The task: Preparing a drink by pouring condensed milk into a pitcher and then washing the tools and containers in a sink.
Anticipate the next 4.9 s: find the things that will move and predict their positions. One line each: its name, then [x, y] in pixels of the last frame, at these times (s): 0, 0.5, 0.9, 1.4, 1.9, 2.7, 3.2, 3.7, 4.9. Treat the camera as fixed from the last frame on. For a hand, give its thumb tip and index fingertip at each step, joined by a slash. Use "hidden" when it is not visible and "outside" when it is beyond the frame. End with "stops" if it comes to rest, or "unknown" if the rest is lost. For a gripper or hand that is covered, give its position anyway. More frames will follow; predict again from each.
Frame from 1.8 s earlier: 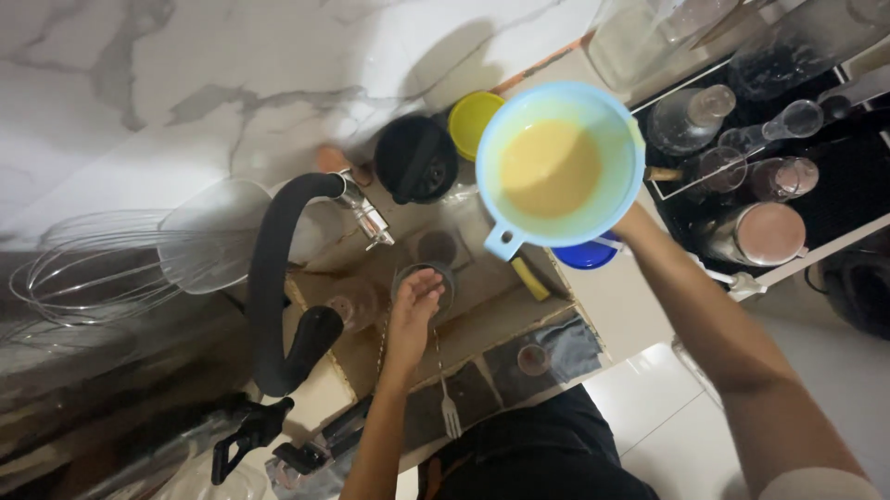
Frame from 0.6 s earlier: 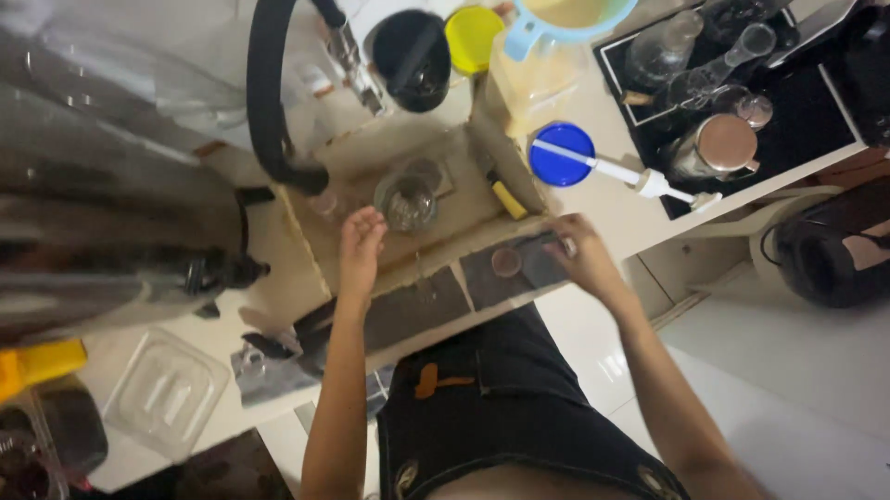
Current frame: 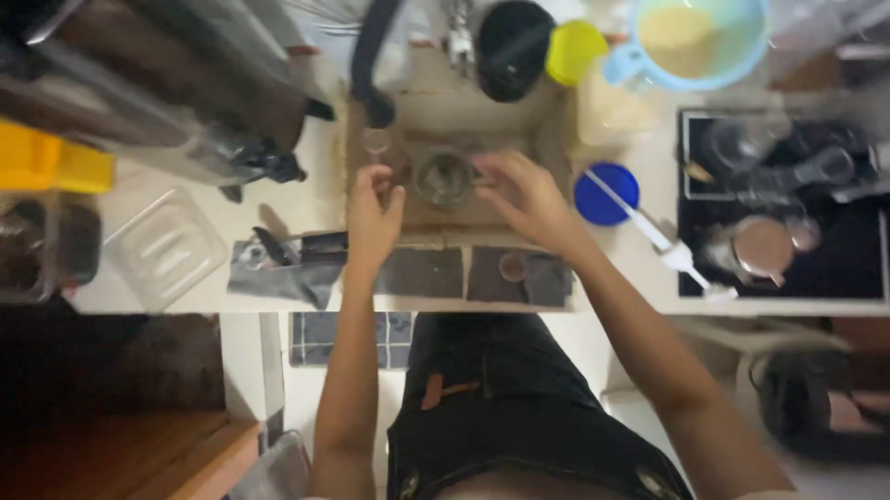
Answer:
twisted bar spoon with fork end: [464, 227] [464, 227] [464, 227] [464, 227] [469, 222] [437, 246] [423, 241] [423, 253] [414, 238]
black flexible faucet hose: [371, 42] [497, 40] [546, 74] [504, 47] [526, 53] [497, 51] stops
chrome faucet lever: [462, 75] [488, 76] [514, 78] [440, 68] stops
left hand: [400, 185]/[386, 165] [394, 216]/[388, 198] [458, 194]/[448, 163] [467, 171]/[464, 154] [471, 163]/[465, 169] [444, 251]/[448, 259] [415, 254]/[431, 257] [424, 242]/[440, 241] [402, 254]/[420, 256]
right hand: [478, 192]/[477, 159] [442, 140]/[437, 98] [498, 93]/[489, 72] [443, 167]/[448, 144] [472, 134]/[483, 145] [476, 176]/[479, 176] [466, 157]/[462, 148] [456, 168]/[452, 174] [461, 145]/[456, 149]

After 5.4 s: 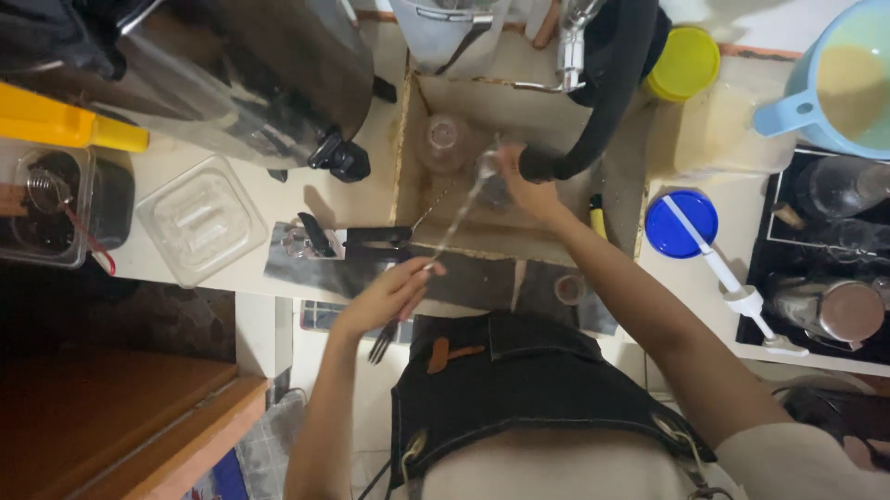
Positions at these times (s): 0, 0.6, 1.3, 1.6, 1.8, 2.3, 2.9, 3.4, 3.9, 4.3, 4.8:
tin can with blue label: [498, 178] [504, 185] [528, 164] [520, 183] [514, 182] [522, 187] [517, 182] [515, 188] [522, 187] [518, 188] [515, 182]
twisted bar spoon with fork end: [439, 251] [427, 247] [436, 222] stops
left hand: [427, 273]/[443, 274] [433, 256]/[425, 261] [533, 207]/[494, 152] [518, 215]/[484, 154] [496, 206]/[473, 169] [476, 177]/[514, 189] [465, 174]/[508, 186] [482, 192]/[498, 199] [506, 182]/[506, 183] [497, 181]/[502, 177] [486, 190]/[489, 181]
right hand: [502, 168]/[503, 151] [518, 198]/[522, 193] [514, 181]/[524, 178] [533, 197]/[530, 173] [539, 178]/[536, 167] [534, 204]/[543, 184] [531, 225]/[526, 220] [512, 221]/[513, 216] [520, 173]/[516, 171] [523, 183]/[525, 165] [530, 215]/[524, 211]

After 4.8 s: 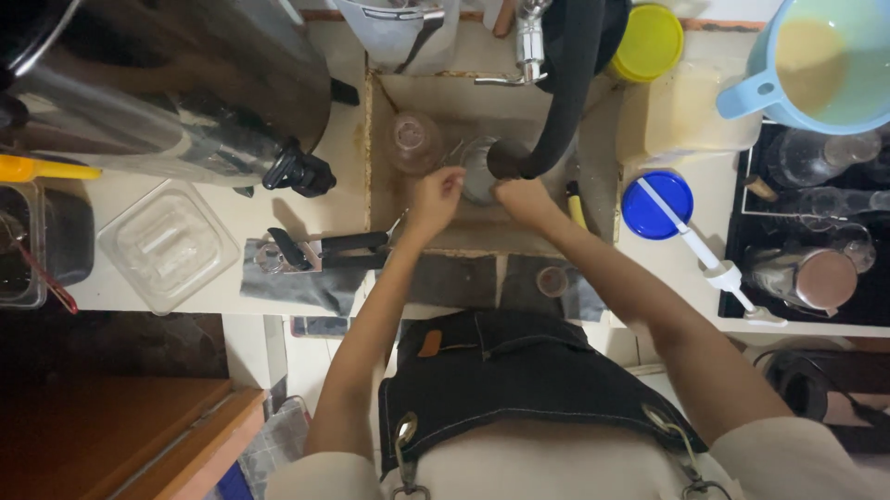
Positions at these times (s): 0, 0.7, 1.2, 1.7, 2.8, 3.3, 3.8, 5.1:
tin can with blue label: [485, 171] [490, 176] [469, 190] [487, 195] [485, 171] [503, 179] [502, 176] [489, 166]
left hand: [461, 178]/[463, 169] [456, 191]/[459, 180] [481, 228]/[436, 168] [451, 189]/[469, 186] [444, 184]/[457, 188] [483, 169]/[491, 163] [479, 166]/[481, 157] [451, 181]/[454, 167]
right hand: [508, 199]/[503, 195] [511, 201]/[509, 196] [501, 176]/[491, 161] [534, 159]/[526, 155] [516, 199]/[512, 155] [534, 172]/[529, 168] [526, 173]/[516, 171] [528, 168]/[508, 160]

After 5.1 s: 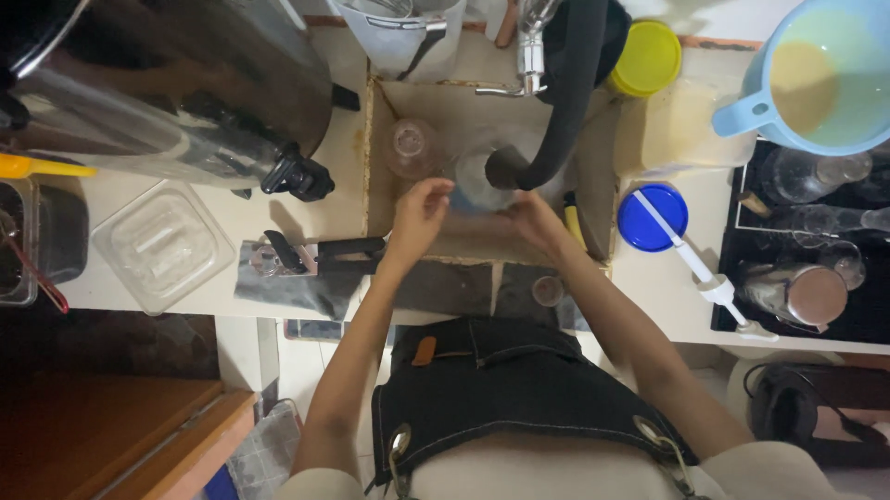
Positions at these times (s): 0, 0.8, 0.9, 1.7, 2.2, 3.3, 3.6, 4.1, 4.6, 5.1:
tin can with blue label: [484, 182] [547, 167] [555, 163] [523, 166] [504, 190] [497, 196] [494, 195] [511, 185] [499, 191] [497, 191]
left hand: [446, 199]/[449, 185] [480, 99]/[470, 68] [485, 89]/[481, 67] [516, 220]/[503, 198] [498, 179]/[499, 162] [473, 181]/[476, 164] [475, 183]/[480, 165] [472, 185]/[475, 168] stops
right hand: [522, 185]/[502, 176] [530, 205]/[581, 149] [530, 206]/[584, 148] [531, 193]/[557, 152] [531, 190]/[523, 181] [535, 190]/[523, 187] [527, 191]/[516, 187] [535, 203]/[533, 183] [534, 191]/[521, 186] [534, 194]/[521, 193]

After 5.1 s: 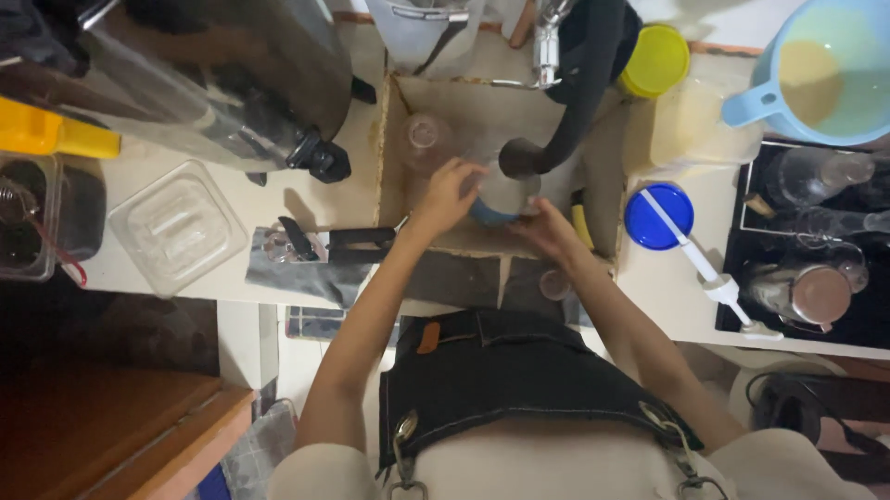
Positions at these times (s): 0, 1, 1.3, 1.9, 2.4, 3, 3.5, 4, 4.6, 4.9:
tin can with blue label: [502, 192] [563, 171] [578, 152] [505, 178] [511, 199] [503, 202] [501, 205] [490, 200] [507, 189] [513, 177]
left hand: [479, 188]/[484, 173] [475, 190]/[479, 175] [474, 194]/[479, 177] [471, 181]/[478, 166] [461, 176]/[467, 156] [455, 176]/[459, 158] [457, 176]/[461, 159] [457, 179]/[460, 164] [465, 178]/[469, 169] [518, 226]/[500, 211]
right hand: [538, 197]/[524, 196] [540, 206]/[594, 155] [550, 201]/[594, 148] [537, 183]/[521, 182] [550, 184]/[519, 195] [549, 183]/[520, 199] [548, 189]/[519, 193] [542, 186]/[518, 189] [529, 197]/[538, 180] [529, 194]/[549, 166]

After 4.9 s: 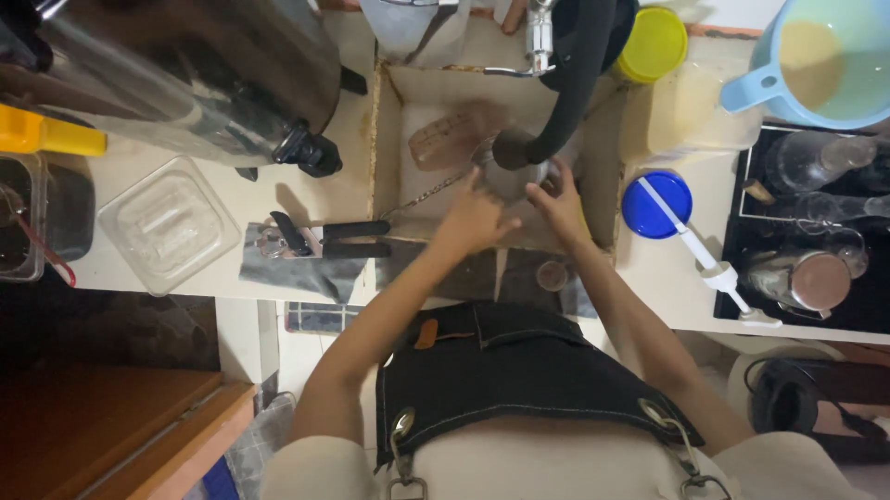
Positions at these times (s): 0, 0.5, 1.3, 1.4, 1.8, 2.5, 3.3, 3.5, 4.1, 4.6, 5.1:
tin can with blue label: [515, 169] [514, 183] [512, 173] [516, 175] [499, 175] [507, 158] [508, 151] [509, 154] [505, 155] [512, 152] [518, 152]
left hand: [519, 219]/[500, 204] [481, 197]/[484, 179] [501, 221]/[498, 215] [505, 219]/[501, 215] [524, 162]/[519, 153] [533, 168]/[525, 156] [525, 161]/[517, 156] [524, 165]/[519, 153] [538, 162]/[529, 148] [539, 167]/[535, 150] [531, 181]/[530, 181]
right hand: [531, 186]/[551, 158] [528, 192]/[554, 155] [527, 192]/[557, 153] [531, 193]/[559, 156] [531, 178]/[536, 155] [536, 170]/[534, 148] [537, 165]/[527, 149] [539, 165]/[528, 146] [537, 169]/[526, 149] [544, 169]/[526, 159] [550, 169]/[536, 152]

